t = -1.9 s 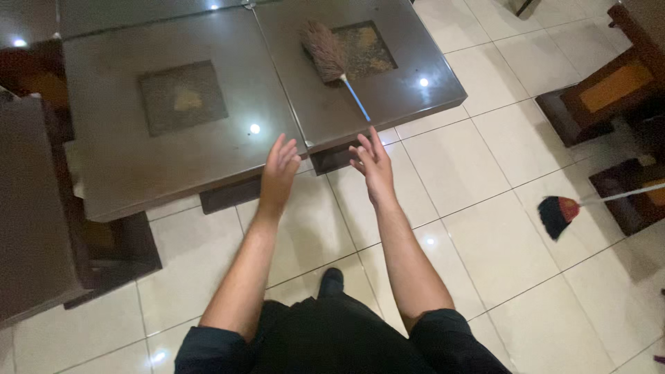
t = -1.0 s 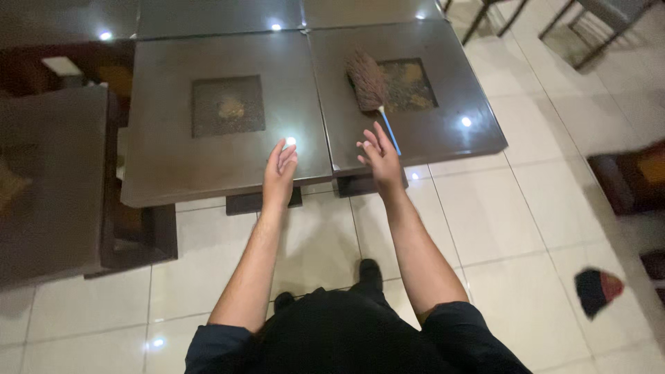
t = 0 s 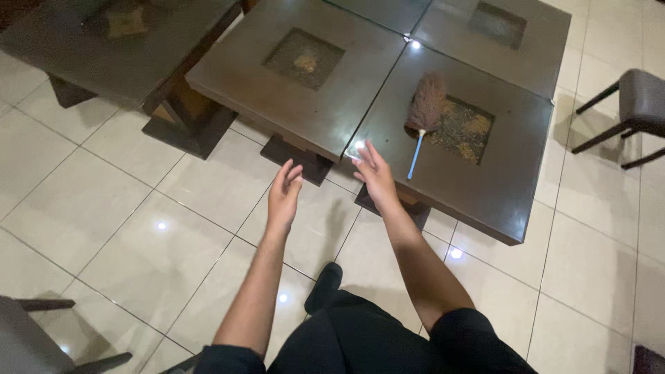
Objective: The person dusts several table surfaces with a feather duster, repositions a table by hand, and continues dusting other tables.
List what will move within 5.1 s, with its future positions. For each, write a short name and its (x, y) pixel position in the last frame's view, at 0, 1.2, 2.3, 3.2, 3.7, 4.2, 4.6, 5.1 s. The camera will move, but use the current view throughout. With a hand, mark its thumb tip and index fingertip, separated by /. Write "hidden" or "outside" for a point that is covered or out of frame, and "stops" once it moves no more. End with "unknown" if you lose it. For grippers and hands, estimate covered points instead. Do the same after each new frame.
brown feather duster with blue handle: (424, 114) (370, 103) (262, 117) (213, 95) (203, 115) (228, 85) (266, 26) (250, 67)
left hand: (299, 179)/(291, 161) (294, 172)/(287, 161) (264, 166)/(253, 156) (203, 173)/(188, 171) (211, 168)/(197, 165) (211, 150)/(199, 145) (214, 151)/(202, 147) (227, 142)/(216, 137)
right hand: (360, 161)/(369, 142) (349, 165)/(352, 152) (305, 148)/(300, 137) (239, 70)/(234, 73) (222, 88)/(215, 91) (246, 57)/(246, 57) (273, 20)/(279, 18) (275, 42)/(277, 40)

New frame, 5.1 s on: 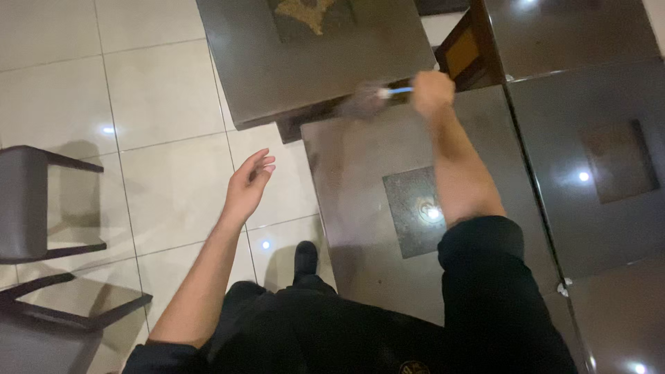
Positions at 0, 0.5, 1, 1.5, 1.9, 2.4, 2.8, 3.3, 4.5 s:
brown feather duster with blue handle: (372, 99) (301, 148) (372, 106) (347, 89) (351, 64) (384, 82) (283, 37) (366, 124) (242, 61)
left hand: (269, 170)/(267, 153) (274, 162)/(274, 145) (209, 137)/(212, 122) (211, 112)/(216, 92) (207, 49)/(214, 33) (208, 11)/(219, 3) (234, 1)/outside outside (182, 5)/(204, 6)
right hand: (420, 94)/(425, 92) (353, 142)/(349, 138) (395, 158)/(396, 158) (374, 153)/(375, 148) (333, 121)/(334, 123) (354, 132)/(357, 135) (292, 108)/(296, 109) (314, 153)/(317, 157) (226, 122)/(232, 123)

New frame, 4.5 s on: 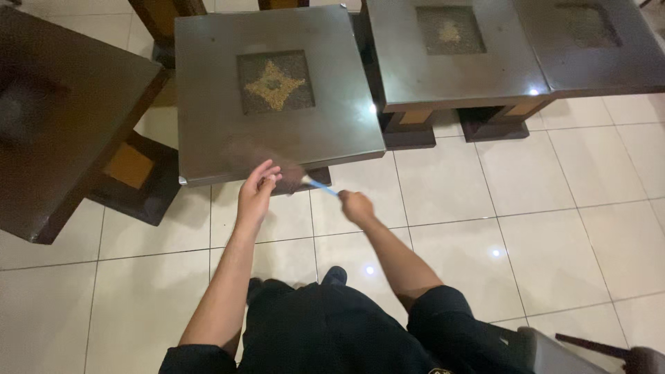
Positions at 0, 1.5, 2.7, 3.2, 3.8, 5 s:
brown feather duster with blue handle: (288, 172) (240, 159) (289, 69) (356, 54) (268, 65) (267, 85)
left hand: (273, 176)/(272, 161) (204, 184)/(207, 169) (210, 104)/(210, 94) (189, 105)/(191, 97) (167, 91)/(174, 83) (192, 95)/(202, 86)
right hand: (343, 199)/(341, 197) (298, 192)/(302, 199) (311, 121)/(313, 123) (347, 104)/(350, 107) (292, 110)/(296, 113) (279, 133)/(284, 136)

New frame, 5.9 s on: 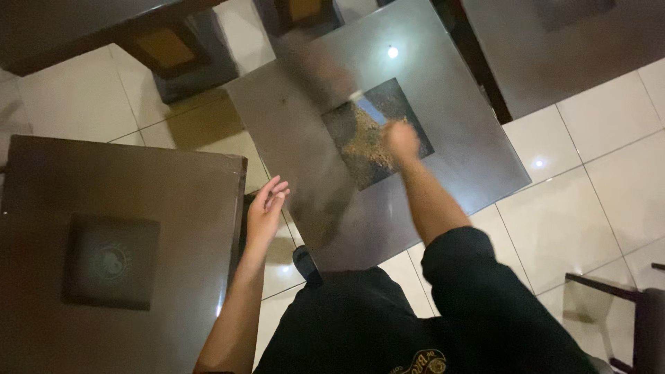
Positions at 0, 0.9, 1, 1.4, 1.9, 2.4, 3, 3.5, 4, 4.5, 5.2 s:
brown feather duster with blue handle: (339, 79) (382, 4) outside (247, 72) (372, 21) (392, 68) (346, 144) (372, 154) (493, 169) (387, 197) (372, 227)
left hand: (280, 196)/(277, 180) (277, 171)/(271, 156) (276, 170)/(270, 155) (277, 170)/(272, 156) (269, 176)/(264, 164) (281, 181)/(278, 165) (293, 181)/(296, 163) (300, 186)/(305, 170) (316, 195)/(318, 178) (358, 219)/(358, 199) (357, 255)/(356, 233)
right hand: (388, 131)/(390, 134) outside outside (307, 65)/(302, 64) (399, 54)/(399, 53) (420, 128)/(422, 128) (389, 203)/(396, 192) (388, 222)/(389, 218) (471, 223)/(470, 223) (439, 237)/(434, 232) (432, 254)/(429, 254)

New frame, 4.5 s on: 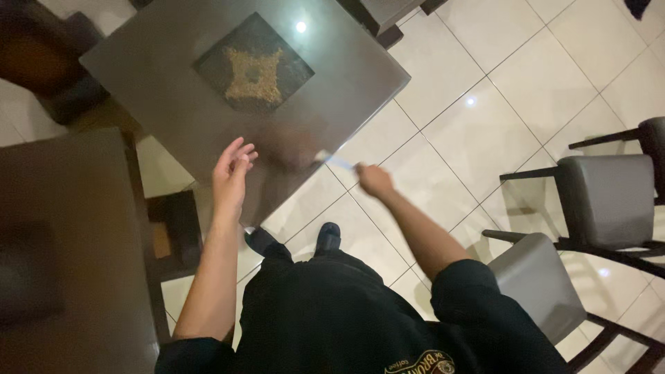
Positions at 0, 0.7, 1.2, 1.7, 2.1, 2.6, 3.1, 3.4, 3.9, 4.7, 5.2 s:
brown feather duster with blue handle: (301, 146) (294, 180) (323, 131) (371, 126) (277, 172) (260, 171) (389, 95) (280, 180) (370, 128) (380, 113) (282, 215)
left hand: (245, 157)/(242, 139) (253, 193)/(248, 173) (213, 223)/(208, 203) (178, 242)/(176, 221) (174, 241)/(173, 221) (190, 226)/(191, 208) (211, 204)/(208, 187) (241, 180)/(240, 162) (259, 170)/(257, 153) (256, 178)/(253, 162) (249, 181)/(245, 164)
right hand: (361, 172)/(358, 170) (357, 189)/(357, 191) (350, 190)/(353, 191) (380, 185)/(383, 187) (339, 201)/(346, 210) (319, 210)/(325, 212) (393, 157)/(393, 158) (342, 194)/(341, 191) (431, 117)/(432, 117) (428, 106)/(428, 105) (334, 185)/(335, 186)

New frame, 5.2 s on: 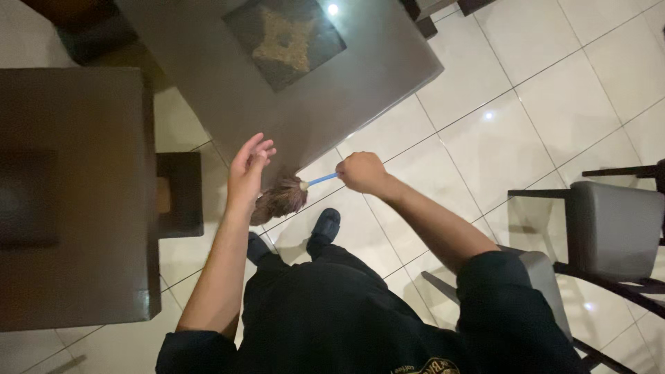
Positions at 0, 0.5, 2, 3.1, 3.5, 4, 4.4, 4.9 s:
brown feather duster with blue handle: (288, 194) (343, 160) (203, 107) (172, 51) (397, 53) (291, 92) (325, 98) (393, 111)
left hand: (263, 151)/(261, 134) (213, 164)/(214, 146) (135, 166)/(134, 150) (134, 134)/(130, 121) (152, 132)/(152, 120) (191, 123)/(196, 107) (195, 134)/(200, 118) (193, 136)/(200, 121)
right hand: (345, 173)/(346, 174) (378, 169)/(375, 171) (211, 77)/(217, 76) (229, 42)/(229, 45) (354, 98)/(356, 105) (341, 140)/(344, 141) (342, 163)/(344, 166) (378, 167)/(379, 170)

